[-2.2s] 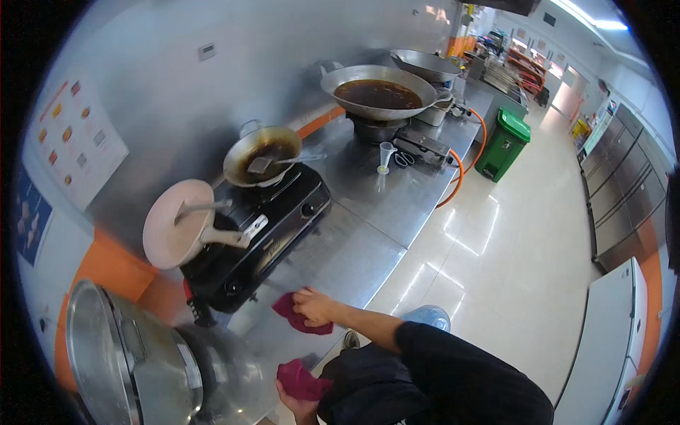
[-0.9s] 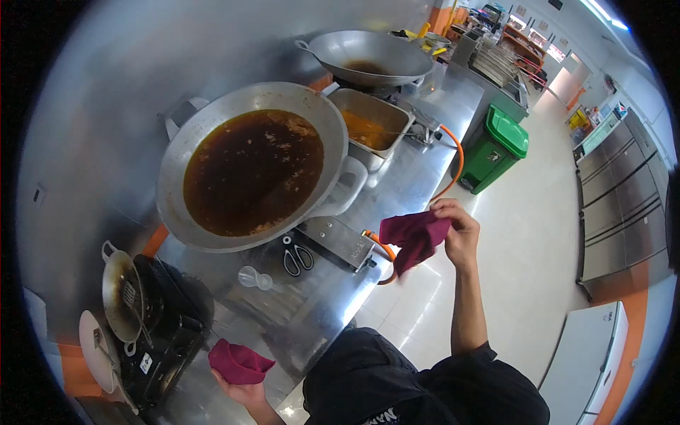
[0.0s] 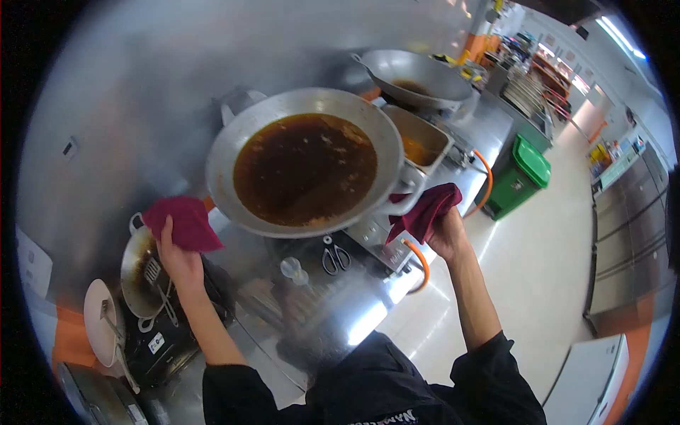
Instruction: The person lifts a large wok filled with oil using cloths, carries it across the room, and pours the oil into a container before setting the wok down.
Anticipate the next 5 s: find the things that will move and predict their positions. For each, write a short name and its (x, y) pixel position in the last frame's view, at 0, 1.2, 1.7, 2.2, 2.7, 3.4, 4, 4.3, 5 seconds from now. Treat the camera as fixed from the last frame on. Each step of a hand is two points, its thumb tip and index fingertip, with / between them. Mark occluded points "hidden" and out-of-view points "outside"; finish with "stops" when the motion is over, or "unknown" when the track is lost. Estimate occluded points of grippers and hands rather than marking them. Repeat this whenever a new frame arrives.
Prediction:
maroon cloth: (184, 222) (188, 138) (196, 133) (199, 136) (200, 137) (200, 137) (199, 138) (197, 141) (193, 157)
maroon cloth: (423, 211) (418, 147) (416, 125) (417, 122) (429, 116) (428, 114) (419, 121) (416, 120) (412, 109)
left hand: (167, 219)/(166, 207) (183, 123)/(181, 122) (181, 122)/(188, 118) (196, 130)/(200, 131) (195, 130)/(199, 132) (196, 129)/(199, 131) (195, 131)/(199, 133) (193, 132)/(200, 134) (186, 148)/(193, 148)
right hand: (442, 190)/(420, 194) (422, 137)/(414, 135) (418, 111)/(409, 113) (425, 112)/(418, 111) (433, 109)/(427, 105) (439, 110)/(433, 102) (422, 102)/(416, 111) (413, 102)/(411, 105) (408, 94)/(407, 101)

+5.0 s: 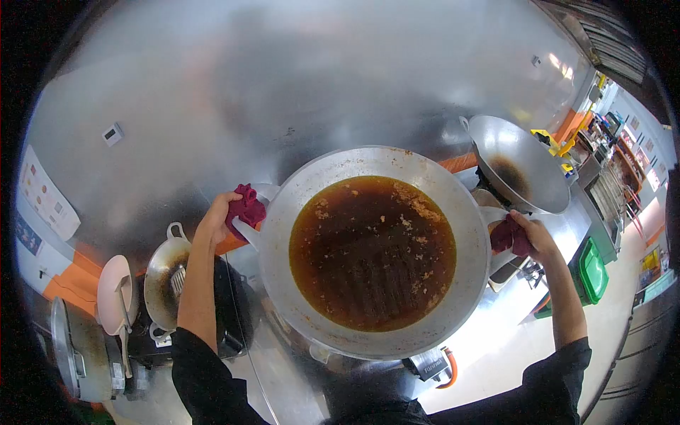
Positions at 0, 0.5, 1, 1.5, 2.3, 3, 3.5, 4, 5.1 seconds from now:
large aluminium wok with two handles: (374, 252) (374, 251) (377, 255) (368, 257) (424, 282) (466, 225) (444, 248) (343, 338) (230, 343)
maroon cloth: (245, 209) (249, 206) (243, 228) (201, 254) outside (592, 305) (586, 348) outside outside
maroon cloth: (510, 237) (508, 235) (506, 218) (513, 205) (522, 161) (482, 104) (431, 80) (310, 125) (236, 190)
left hand: (239, 196)/(249, 197) (241, 188)/(253, 191) (232, 208)/(243, 211) (185, 233)/(199, 234) outside (610, 306)/(595, 297) (601, 366)/(587, 353) unknown
right hand: (514, 217)/(509, 223) (513, 207)/(507, 216) (504, 189)/(504, 196) (509, 171)/(506, 183) (517, 134)/(514, 144) (478, 85)/(475, 93) (424, 56)/(416, 65) (283, 102)/(274, 110) (209, 171)/(213, 172)

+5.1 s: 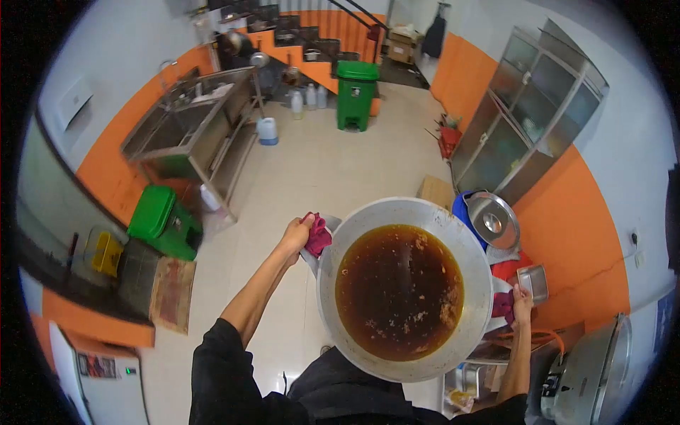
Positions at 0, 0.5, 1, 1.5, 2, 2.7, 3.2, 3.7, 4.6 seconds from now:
large aluminium wok with two handles: (404, 289) (403, 196) (396, 126) (402, 92) (415, 77) (424, 62) (414, 53) (401, 46) (371, 46)
maroon cloth: (317, 235) (338, 148) (355, 97) (367, 79) (385, 67) (398, 59) (392, 54) (383, 47) (363, 51)
maroon cloth: (504, 306) (495, 240) (467, 164) (456, 112) (458, 90) (453, 67) (437, 54) (421, 47) (379, 43)
left hand: (313, 217)/(320, 227) (337, 132)/(341, 142) (355, 88)/(358, 94) (367, 73)/(368, 77) (384, 62)/(385, 65) (396, 55)/(396, 58) (389, 52)/(389, 54) (380, 45)/(381, 47) (360, 49)/(361, 51)
right hand: (516, 285)/(517, 287) (507, 219)/(505, 226) (476, 151)/(475, 157) (461, 103)/(464, 107) (461, 82)/(464, 86) (454, 62)/(456, 65) (437, 50)/(438, 51) (420, 44)/(421, 45) (377, 41)/(377, 42)

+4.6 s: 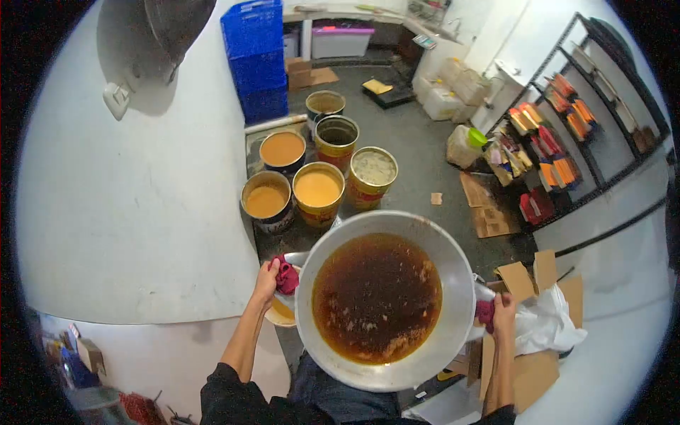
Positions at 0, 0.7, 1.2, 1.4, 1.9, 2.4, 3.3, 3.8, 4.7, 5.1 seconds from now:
large aluminium wok with two handles: (385, 301) (345, 217) (317, 212) (311, 213) (313, 217) (311, 221) (313, 225) stops
maroon cloth: (285, 275) (274, 259) (273, 273) (271, 273) (275, 278) (270, 275) (272, 277) stops
maroon cloth: (486, 313) (416, 185) (370, 173) (365, 174) (363, 176) stops
left hand: (275, 259)/(282, 265) (259, 252)/(264, 255) (260, 272)/(259, 271) (257, 270)/(257, 274) (261, 275)/(261, 281) (256, 271)/(258, 276) (258, 273)/(261, 278) stops
right hand: (497, 297)/(499, 297) (415, 168)/(418, 167) (365, 159)/(368, 159) (361, 161)/(363, 161) (358, 163)/(360, 163) (353, 164)/(357, 164) stops

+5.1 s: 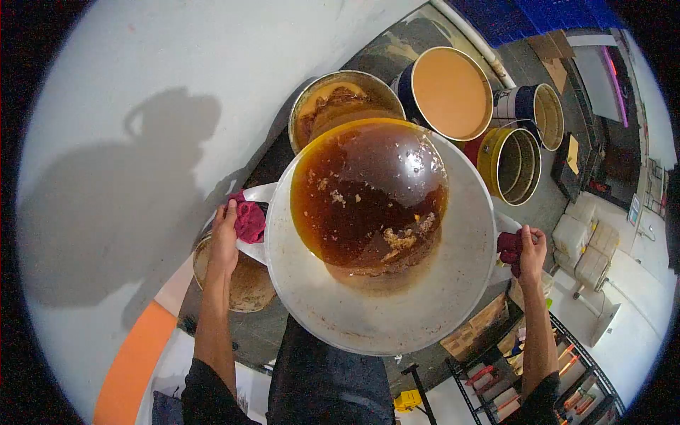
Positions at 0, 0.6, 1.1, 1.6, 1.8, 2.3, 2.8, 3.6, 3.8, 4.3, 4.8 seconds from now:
large aluminium wok with two handles: (380, 237) (380, 236) (379, 235) (379, 237) (382, 238) (376, 243) (377, 244) (383, 235) (384, 234) (393, 219) (396, 200)
maroon cloth: (249, 220) (250, 217) (250, 216) (252, 214) (252, 215) (253, 215) (251, 214) (256, 213) (257, 212) (271, 217) (284, 216)
maroon cloth: (510, 250) (509, 248) (509, 245) (510, 241) (510, 240) (512, 234) (518, 226) (531, 183) (532, 178) (534, 134) (518, 79)
right hand: (527, 226)/(527, 230) (526, 224)/(524, 228) (525, 223)/(524, 226) (525, 216)/(525, 221) (525, 215)/(524, 219) (526, 207)/(525, 213) (529, 196)/(531, 202) (530, 153)/(532, 166) (529, 146)/(532, 162) (523, 97)/(527, 117) (521, 56)/(509, 64)

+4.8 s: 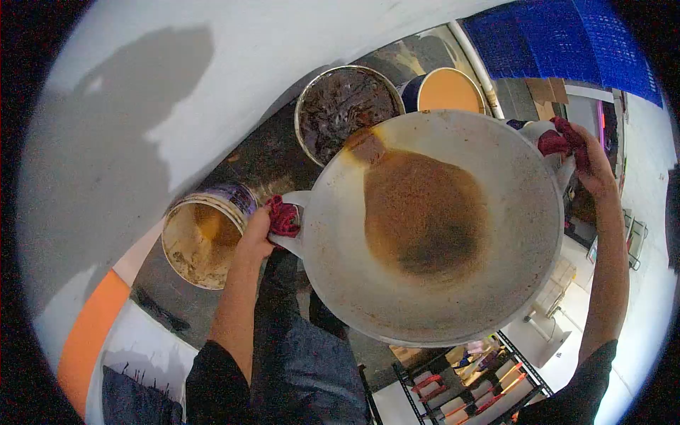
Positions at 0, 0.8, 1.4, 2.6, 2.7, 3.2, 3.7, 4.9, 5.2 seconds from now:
large aluminium wok with two handles: (432, 228) (442, 220) (451, 219) (450, 220) (450, 219) (450, 216) (449, 214) stops
maroon cloth: (283, 217) (304, 219) (311, 222) (311, 219) stops
maroon cloth: (563, 142) (554, 113) (555, 104) (552, 106) (553, 103) (551, 94) (549, 91) (547, 87) (545, 86)
left hand: (277, 200)/(291, 204) (298, 206)/(312, 209) (308, 206)/(319, 211) (309, 205)/(325, 209) stops
right hand: (573, 125)/(558, 126) (556, 97)/(550, 102) (547, 84)/(553, 80) (541, 77)/(552, 90) (544, 81)/(552, 83) (549, 84)/(545, 67) (544, 82)/(541, 67) (542, 77)/(539, 65) (544, 76)/(542, 64)

